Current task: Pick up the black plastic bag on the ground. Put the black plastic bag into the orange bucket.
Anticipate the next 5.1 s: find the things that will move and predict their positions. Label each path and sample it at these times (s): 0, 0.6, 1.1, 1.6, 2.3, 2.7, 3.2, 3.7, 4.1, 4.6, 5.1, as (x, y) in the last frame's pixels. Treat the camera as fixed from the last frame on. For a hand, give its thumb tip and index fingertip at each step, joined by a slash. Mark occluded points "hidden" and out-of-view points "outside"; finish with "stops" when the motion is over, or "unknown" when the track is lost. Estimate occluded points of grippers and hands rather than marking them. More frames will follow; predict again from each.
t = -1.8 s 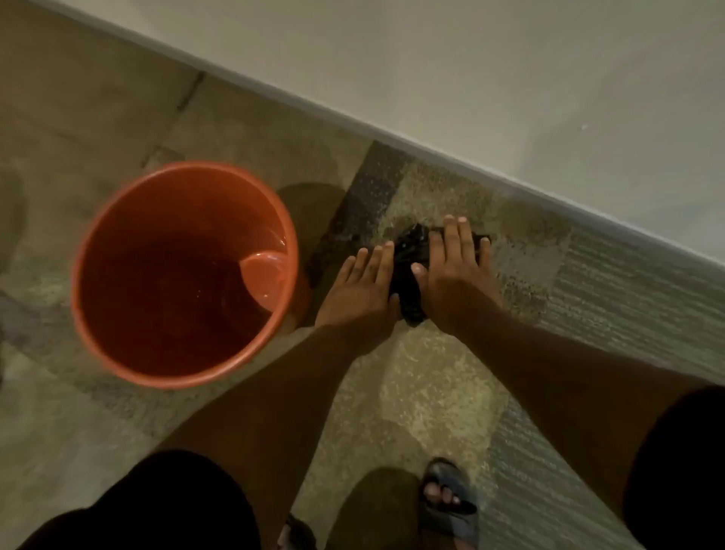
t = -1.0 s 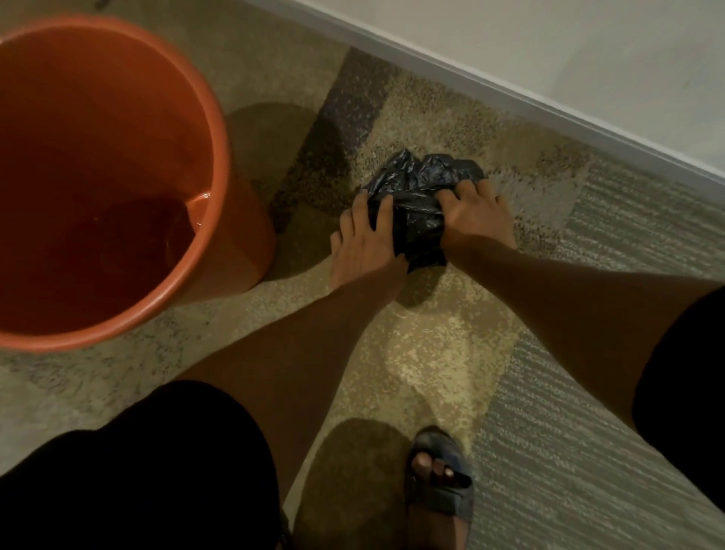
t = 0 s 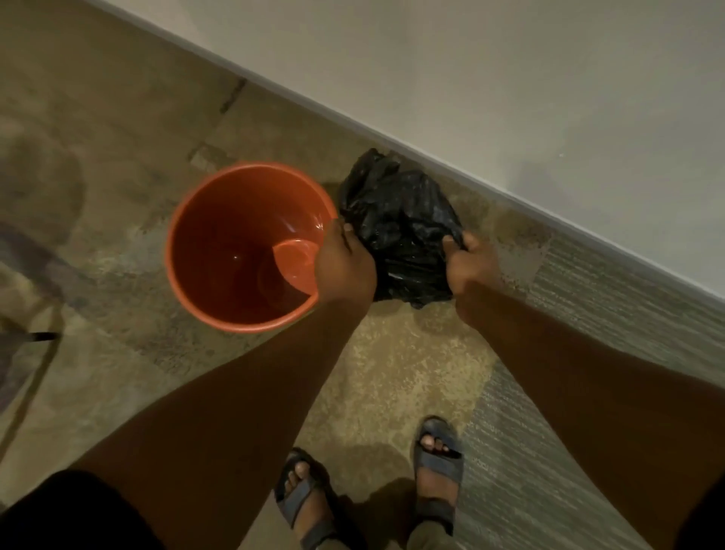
black plastic bag: (402, 229) (301, 238) (274, 272) (224, 273) (250, 247) (233, 218) (248, 244) (232, 201) (239, 207) (230, 202) (240, 216)
left hand: (345, 224)/(354, 223) (127, 159)/(173, 194) (242, 289)/(247, 304) (163, 205)/(173, 258) (196, 209)/(209, 207) (245, 259)/(267, 250) (185, 241)/(179, 220) (182, 203)/(159, 165) (182, 200)/(166, 205) (135, 189)/(142, 199) (175, 229)/(167, 236)
right hand: (446, 233)/(442, 230) (348, 210)/(362, 234) (305, 226)/(293, 238) (257, 241)/(250, 249) (273, 178)/(281, 190) (295, 207)/(288, 218) (305, 219)/(323, 204) (287, 143)/(287, 140) (284, 142)/(293, 135) (304, 151)/(306, 151) (279, 160)/(311, 179)

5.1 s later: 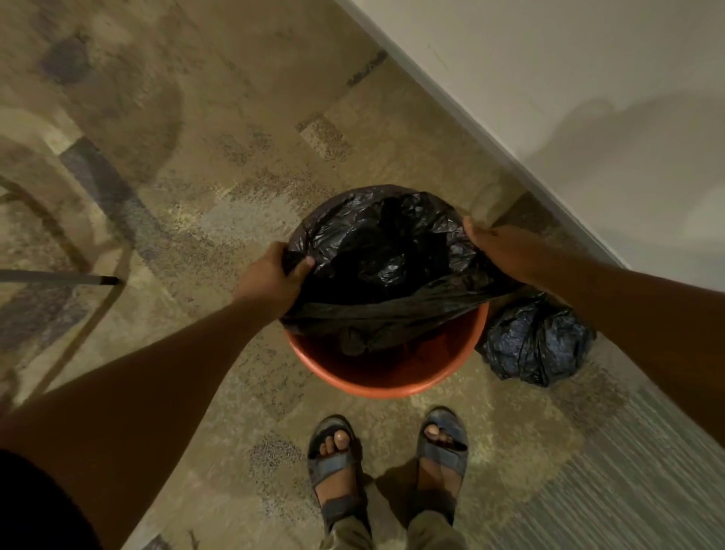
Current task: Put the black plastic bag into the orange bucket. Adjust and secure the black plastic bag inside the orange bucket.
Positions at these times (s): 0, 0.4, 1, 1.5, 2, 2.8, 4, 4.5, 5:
black plastic bag: (387, 263) (387, 276) (401, 301) (384, 294) (385, 295) (380, 298) (377, 313) (379, 300) (378, 284)
left hand: (311, 256)/(292, 252) (318, 337)/(283, 324) (326, 393)/(325, 393) (280, 367)/(285, 365) (292, 263)/(291, 270) (266, 277)/(264, 277) (360, 228)/(361, 216) (313, 201)/(343, 239) (363, 300)/(366, 292)
right hand: (462, 220)/(472, 237) (477, 309)/(488, 264) (482, 366)/(471, 369) (449, 368)/(436, 360) (478, 309)/(464, 309) (482, 317)/(471, 310) (401, 245)/(397, 247) (436, 181)/(424, 215) (382, 304)/(382, 298)

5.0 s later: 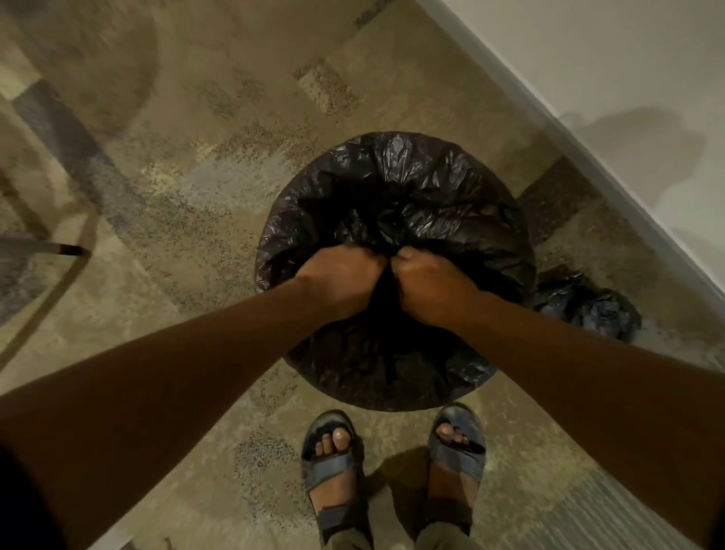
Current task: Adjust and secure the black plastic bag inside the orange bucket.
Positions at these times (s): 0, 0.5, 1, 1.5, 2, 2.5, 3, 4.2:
black plastic bag: (392, 255) (396, 254) (393, 263) (403, 274) (396, 275) (424, 265) (497, 127) (516, 43)
orange bucket: (392, 272) (392, 272) (392, 272) (392, 272) (398, 281) (427, 272) (500, 137) (513, 64)
left hand: (373, 274)/(377, 265) (366, 278)/(366, 269) (388, 338)/(384, 330) (351, 233)/(352, 186) (263, 272)/(266, 259) (293, 255)/(298, 257) (349, 111)/(351, 124) (397, 29)/(397, 50)
right hand: (396, 280)/(395, 273) (389, 285)/(401, 296) (398, 292)/(397, 295) (491, 197)/(471, 206) (510, 301)/(505, 317) (538, 295)/(550, 331) (620, 178)/(611, 204) (623, 89)/(618, 95)

